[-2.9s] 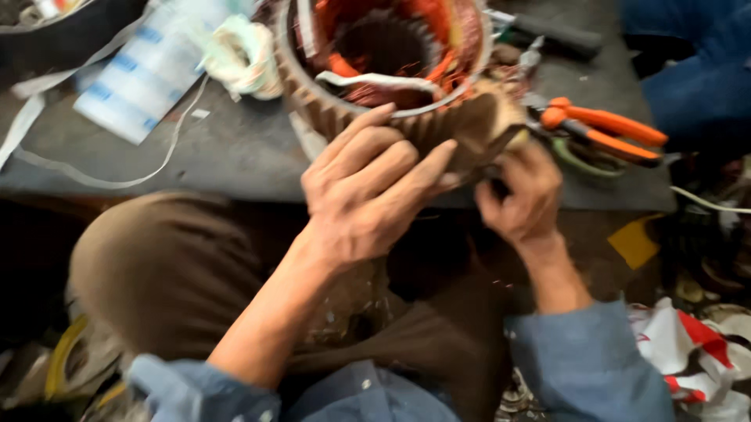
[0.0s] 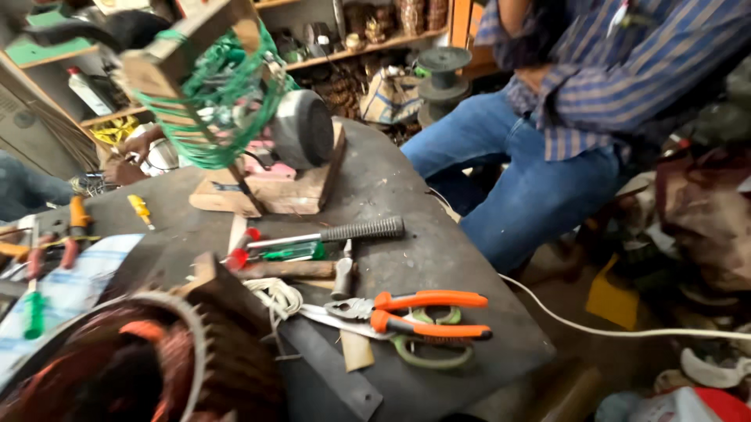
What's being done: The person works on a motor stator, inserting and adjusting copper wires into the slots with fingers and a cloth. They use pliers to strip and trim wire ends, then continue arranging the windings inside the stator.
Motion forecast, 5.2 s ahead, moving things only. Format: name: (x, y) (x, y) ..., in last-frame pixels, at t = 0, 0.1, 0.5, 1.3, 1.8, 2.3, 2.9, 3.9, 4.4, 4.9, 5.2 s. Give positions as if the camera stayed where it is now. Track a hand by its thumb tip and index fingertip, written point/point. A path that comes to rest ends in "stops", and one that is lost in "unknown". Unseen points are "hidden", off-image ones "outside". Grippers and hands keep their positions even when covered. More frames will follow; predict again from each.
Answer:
right hand: (435, 376)/(432, 367) (455, 382)/(452, 372) (548, 417)/(541, 404) outside outside outside outside outside outside outside outside

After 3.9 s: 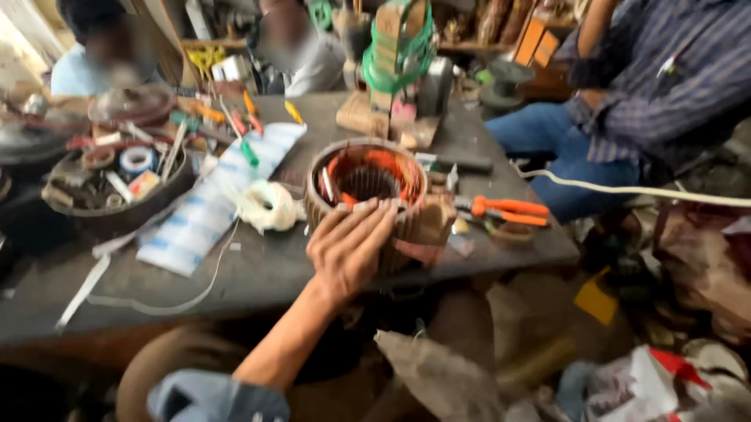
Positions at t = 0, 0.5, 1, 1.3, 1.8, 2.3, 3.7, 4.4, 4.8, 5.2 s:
grey-brown cloth rag: (440, 377) (424, 283) (399, 258) (404, 250) (518, 346) (532, 326) (490, 377) stops
copper wire strands: (417, 252) (453, 253) (473, 182) (455, 155) (434, 266) (460, 259) (506, 251) (502, 276) (417, 272) (418, 272)
left hand: (378, 231)/(393, 210) (389, 233)/(391, 207) (382, 234)/(362, 194) (387, 232)/(366, 197) (383, 224)/(380, 198) (388, 228)/(398, 211) (438, 275)/(463, 243) (453, 282)/(468, 257) (494, 321)/(505, 301) (487, 322)/(509, 298)
right hand: (544, 379)/(513, 361) (425, 271)/(436, 240) (402, 237)/(395, 218) (400, 234)/(399, 218) (570, 330)/(514, 293) (594, 323)/(575, 285) (499, 357)/(498, 309) (546, 270)/(551, 261) (530, 313)/(526, 297) (521, 304)/(526, 295)

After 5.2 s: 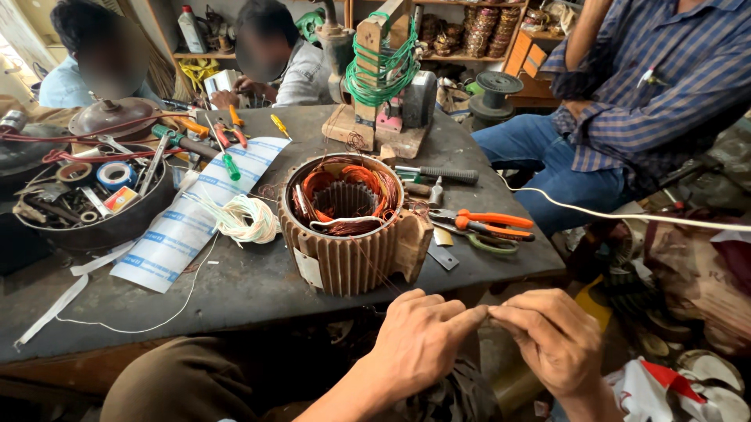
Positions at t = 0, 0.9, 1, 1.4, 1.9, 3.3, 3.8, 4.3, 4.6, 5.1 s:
orange-handled pliers: (475, 222) (475, 222) (475, 222) (475, 222) (475, 222) (475, 222) (475, 222) (471, 219) (503, 222) (510, 288)
copper wire strands: (390, 284) (384, 283) (385, 284) (390, 288) (394, 287) (396, 287) (483, 299) (460, 269) (458, 267) (463, 271)
left hand: (459, 334)/(481, 309) (465, 349)/(475, 338) (465, 349)/(478, 338) (464, 339)/(476, 329) (469, 340)/(467, 333) (466, 326)/(471, 319) (467, 320)/(468, 314) (454, 292)/(460, 289) (447, 281)/(456, 282) (449, 282)/(460, 298)
right hand: (493, 315)/(498, 306) (497, 335)/(499, 328) (497, 335)/(498, 331) (509, 329)/(507, 307) (503, 332)/(492, 318) (502, 338)/(490, 321) (506, 280)/(502, 267) (483, 236)/(487, 210) (510, 249)/(525, 233) (520, 312)/(509, 287)

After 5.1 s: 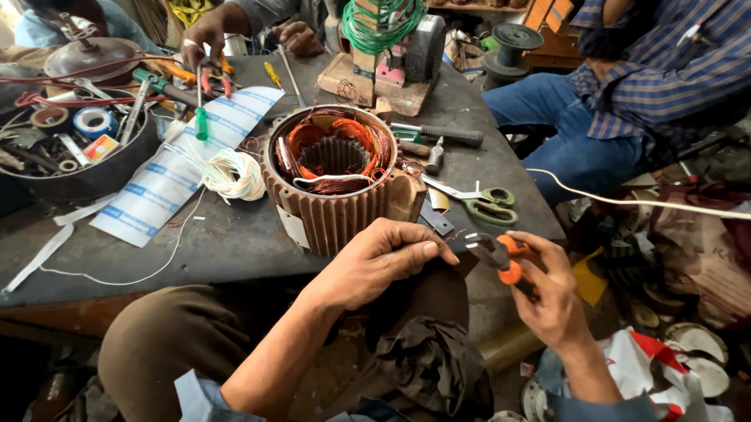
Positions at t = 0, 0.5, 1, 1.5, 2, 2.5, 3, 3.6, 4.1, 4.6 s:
orange-handled pliers: (507, 258) (493, 247) (490, 249) (484, 247) (475, 254) (470, 259) (515, 296) (502, 303) (502, 307) (518, 275)
copper wire strands: (455, 238) (448, 240) (446, 246) (439, 245) (438, 248) (435, 241) (463, 242) (462, 250) stops
left hand: (439, 249)/(451, 266) (436, 252)/(451, 269) (438, 257)/(452, 273) (435, 259)/(448, 275) (431, 256)/(444, 273) (432, 255)/(445, 270) (450, 262)/(455, 247) (440, 275)/(455, 243) (447, 266)/(458, 250) (443, 266)/(454, 271)
right hand: (515, 283)/(506, 257) (499, 262)/(487, 238) (498, 257)/(482, 236) (492, 258)/(470, 232) (479, 267)/(464, 245) (470, 276)/(460, 259) (508, 335)/(509, 301) (504, 347)/(507, 311) (504, 351)/(494, 314) (526, 308)/(521, 280)

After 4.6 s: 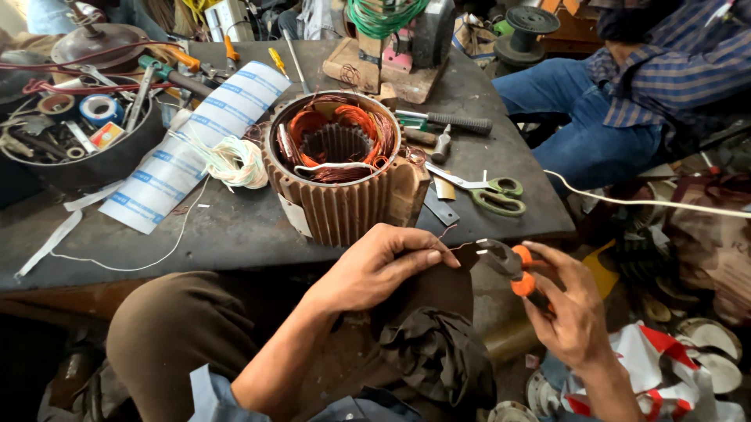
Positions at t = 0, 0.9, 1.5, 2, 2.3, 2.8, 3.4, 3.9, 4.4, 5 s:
orange-handled pliers: (519, 267) (482, 252) (487, 253) (486, 253) (486, 252) (478, 253) (487, 256) (481, 260) (471, 193) (435, 197)
copper wire strands: (458, 244) (425, 254) (429, 255) (429, 256) (427, 257) (424, 254) (430, 256) (429, 252) (350, 234) (325, 204)
left hand: (440, 256)/(451, 262) (413, 267)/(427, 284) (413, 270)/(425, 284) (414, 270)/(426, 284) (414, 268)/(426, 283) (417, 268)/(428, 283) (417, 269)/(429, 284) (418, 270)/(430, 283) (434, 325)/(449, 300) (457, 300)/(472, 276)
right hand: (526, 300)/(522, 272) (500, 253)/(490, 240) (496, 254)/(481, 237) (502, 251)/(481, 234) (503, 254)/(482, 235) (504, 262)/(491, 247) (497, 259)/(486, 241) (490, 276)/(479, 257) (481, 222)/(487, 197) (369, 220)/(350, 206)

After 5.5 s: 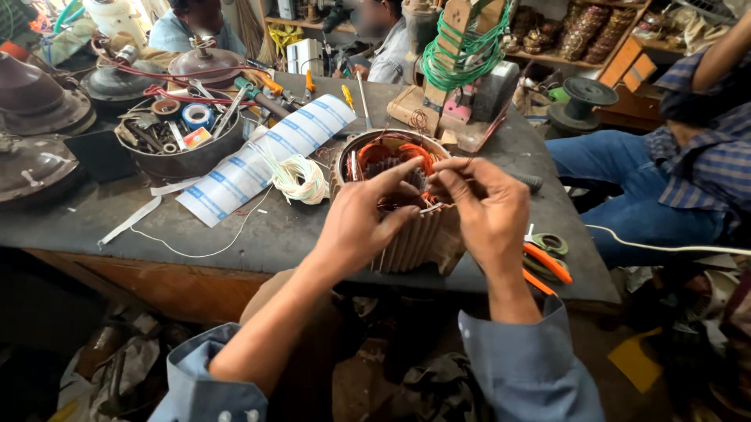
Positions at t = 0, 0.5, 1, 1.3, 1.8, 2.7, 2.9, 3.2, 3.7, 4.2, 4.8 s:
copper wire strands: (427, 193) (445, 201) (441, 161) (445, 159) (470, 149) (480, 160) (478, 160) (475, 165) (475, 152) (484, 163) (467, 188)
left hand: (416, 207)/(421, 147) (402, 198)/(405, 131) (400, 200)/(400, 137) (399, 201)/(400, 140) (405, 204)/(404, 144) (409, 205)/(403, 149) (410, 204)/(403, 149) (413, 206)/(407, 151) (413, 205)/(409, 152) (444, 201)/(455, 142) (454, 187)/(475, 139)
right hand: (443, 171)/(438, 166) (445, 204)/(444, 176) (418, 171)/(416, 157) (399, 187)/(395, 175) (453, 195)/(450, 175) (470, 183)/(468, 163) (463, 197)/(464, 168) (459, 181)/(461, 173) (460, 168)/(461, 168) (474, 178)/(473, 171) (481, 189)/(472, 177)

